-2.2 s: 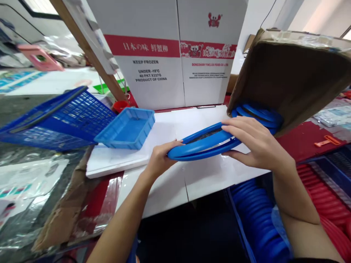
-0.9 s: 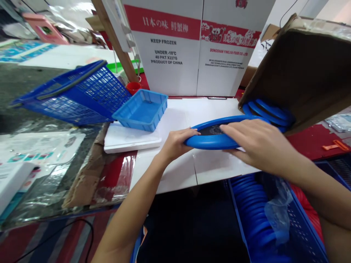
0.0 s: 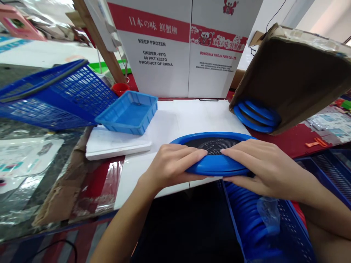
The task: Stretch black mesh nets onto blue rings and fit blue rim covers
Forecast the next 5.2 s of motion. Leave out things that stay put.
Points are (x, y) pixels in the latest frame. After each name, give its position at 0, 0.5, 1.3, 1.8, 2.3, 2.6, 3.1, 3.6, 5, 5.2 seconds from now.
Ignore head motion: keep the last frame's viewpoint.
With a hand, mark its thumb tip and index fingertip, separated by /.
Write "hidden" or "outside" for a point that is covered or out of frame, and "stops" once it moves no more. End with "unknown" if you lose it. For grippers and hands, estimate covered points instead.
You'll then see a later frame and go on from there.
blue-rimmed disc with black mesh: (214, 152) (212, 152) (210, 156) (213, 160) (218, 165) (219, 165) (213, 154) (219, 159) (211, 162) (207, 162)
left hand: (209, 172)/(207, 155) (189, 172)/(190, 152) (194, 179)/(189, 151) (191, 183)/(199, 155) (217, 195)/(216, 168) (215, 190)/(219, 168) (207, 179)/(211, 158) (209, 178)/(219, 162) (204, 183)/(215, 164) (179, 181)/(189, 156)
right hand: (226, 176)/(220, 157) (241, 163)/(233, 149) (242, 170)/(235, 155) (240, 174)/(234, 156) (238, 197)/(230, 169) (236, 192)/(230, 170) (227, 179)/(225, 157) (236, 178)/(231, 161) (221, 185)/(215, 166) (230, 177)/(226, 153)

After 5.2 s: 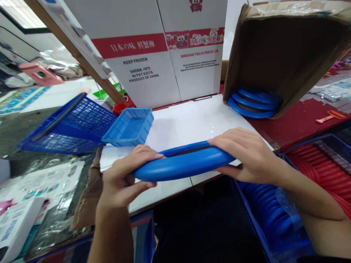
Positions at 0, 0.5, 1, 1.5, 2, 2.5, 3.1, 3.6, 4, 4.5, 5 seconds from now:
blue-rimmed disc with black mesh: (185, 159) (192, 163) (196, 159) (192, 159) (199, 160) (202, 158) (199, 153) (197, 155) (192, 156) (224, 134) (210, 138)
left hand: (162, 180)/(167, 156) (191, 189)/(187, 164) (185, 181)/(185, 158) (188, 179)/(190, 160) (188, 193)/(189, 161) (166, 178)/(171, 158) (196, 172)/(201, 156) (179, 185)/(184, 163) (179, 173)/(182, 158) (205, 152)/(211, 139) (203, 156)/(207, 140)
right hand: (210, 169)/(202, 147) (213, 181)/(204, 154) (215, 178)/(207, 152) (205, 175)/(202, 157) (217, 177)/(213, 158) (227, 173)/(222, 154) (208, 172)/(206, 154) (220, 172)/(211, 155) (205, 173)/(201, 154) (211, 152)/(206, 148) (219, 154)/(215, 139)

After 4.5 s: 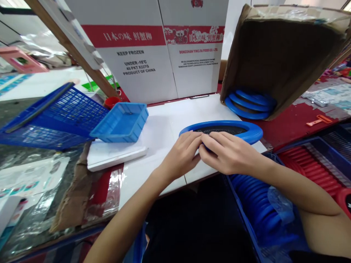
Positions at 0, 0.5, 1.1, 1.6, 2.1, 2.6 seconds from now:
blue-rimmed disc with black mesh: (220, 132) (206, 137) (187, 141) (192, 149) (183, 138) (173, 142)
left hand: (201, 150)/(208, 138) (199, 154)/(204, 139) (157, 157)/(158, 138) (188, 171)/(187, 150) (144, 154)/(147, 138) (114, 158)/(122, 154)
right hand: (207, 150)/(202, 147) (215, 152)/(212, 138) (221, 147)/(217, 126) (213, 159)/(207, 139) (216, 143)/(213, 125) (212, 132)/(210, 130)

